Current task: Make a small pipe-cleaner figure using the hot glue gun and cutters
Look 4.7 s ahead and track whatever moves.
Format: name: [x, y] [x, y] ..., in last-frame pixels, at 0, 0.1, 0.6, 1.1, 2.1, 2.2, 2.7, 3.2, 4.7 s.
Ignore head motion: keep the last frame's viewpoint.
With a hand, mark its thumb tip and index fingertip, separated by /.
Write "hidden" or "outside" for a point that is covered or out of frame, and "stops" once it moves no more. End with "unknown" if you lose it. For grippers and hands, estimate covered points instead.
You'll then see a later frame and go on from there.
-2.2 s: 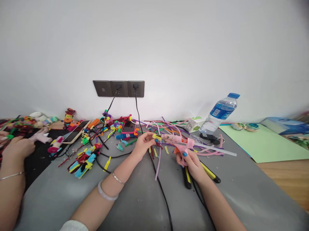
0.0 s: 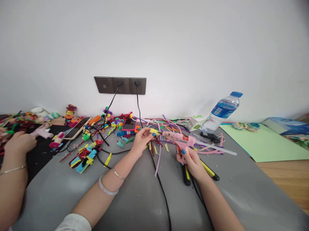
pink hot glue gun: [180, 140] [180, 140] [179, 140] [225, 150] [248, 181] stops
small yellow pipe-cleaner figure: [154, 132] [154, 131] [153, 131] [154, 131] [154, 132] [154, 132] [154, 131] [154, 131] [161, 139]
short yellow pipe-cleaner snippet: [155, 150] [155, 150] [155, 150] [155, 150] [155, 150] [155, 150] [161, 141] [167, 132] hidden
left hand: [155, 133]/[153, 131] [155, 133]/[152, 130] [154, 133]/[151, 129] [154, 133]/[151, 129] [155, 133]/[152, 130] [154, 133]/[151, 130] [155, 132]/[152, 130] [155, 132]/[153, 131] [161, 140]/[163, 138]
right hand: [182, 149]/[178, 154] [182, 149]/[178, 154] [180, 149]/[177, 155] [221, 160]/[216, 177] [218, 177]/[226, 194] [193, 163]/[193, 167] [159, 148]/[157, 150] [167, 134]/[166, 131] [165, 136]/[166, 138]

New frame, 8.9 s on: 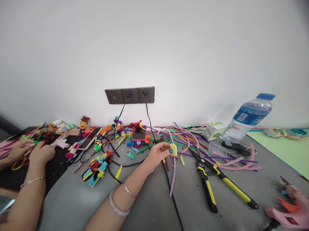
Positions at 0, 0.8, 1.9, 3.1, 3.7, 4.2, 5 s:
small yellow pipe-cleaner figure: [173, 150] [173, 149] [174, 148] [176, 152] [177, 153] [177, 154] [182, 159]
left hand: [175, 151]/[174, 149] [174, 149]/[172, 147] [174, 149]/[173, 148] [177, 154]/[178, 142] [176, 156]/[177, 141] [175, 157]/[177, 140] [180, 163]/[181, 142]

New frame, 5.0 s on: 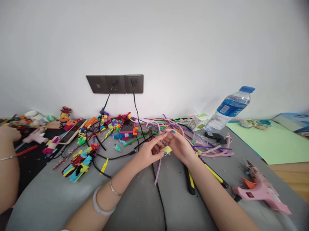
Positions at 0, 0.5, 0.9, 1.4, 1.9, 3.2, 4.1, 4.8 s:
small yellow pipe-cleaner figure: [166, 150] [166, 149] [166, 149] [167, 150] [167, 150] [167, 149] [157, 137] [157, 138]
left hand: [165, 153]/[167, 134] [165, 152]/[165, 132] [165, 152]/[166, 133] [164, 153]/[168, 135] [166, 153]/[165, 131] [166, 151]/[166, 134] [157, 138]/[156, 135] [158, 138]/[156, 135]
right hand: [171, 131]/[164, 130] [171, 131]/[166, 131] [171, 131]/[166, 131] [172, 131]/[168, 131] [172, 131]/[167, 132] [169, 133]/[169, 135] [170, 134]/[168, 135] [174, 137]/[173, 142]

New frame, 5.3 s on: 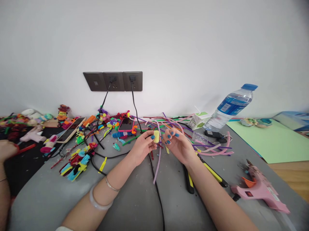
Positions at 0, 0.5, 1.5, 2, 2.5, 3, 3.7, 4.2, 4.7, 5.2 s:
right hand: [174, 134]/[175, 138] [174, 134]/[174, 139] [161, 136]/[160, 135] [161, 136]/[159, 134] [160, 138]/[159, 134] [159, 139]/[158, 137] [161, 137]/[158, 133] [160, 137]/[159, 135] [162, 136]/[161, 134] [158, 140]/[155, 138]

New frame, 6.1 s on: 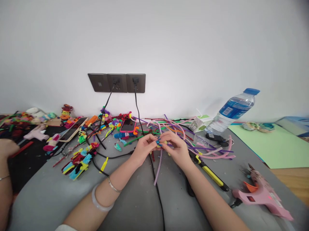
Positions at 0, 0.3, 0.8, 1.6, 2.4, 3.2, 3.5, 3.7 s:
right hand: [160, 142]/[160, 144] [161, 143]/[160, 146] [161, 143]/[160, 146] [164, 143]/[160, 140] [163, 141]/[160, 143] [166, 139]/[160, 140] [161, 143]/[161, 144] [162, 142]/[161, 144]

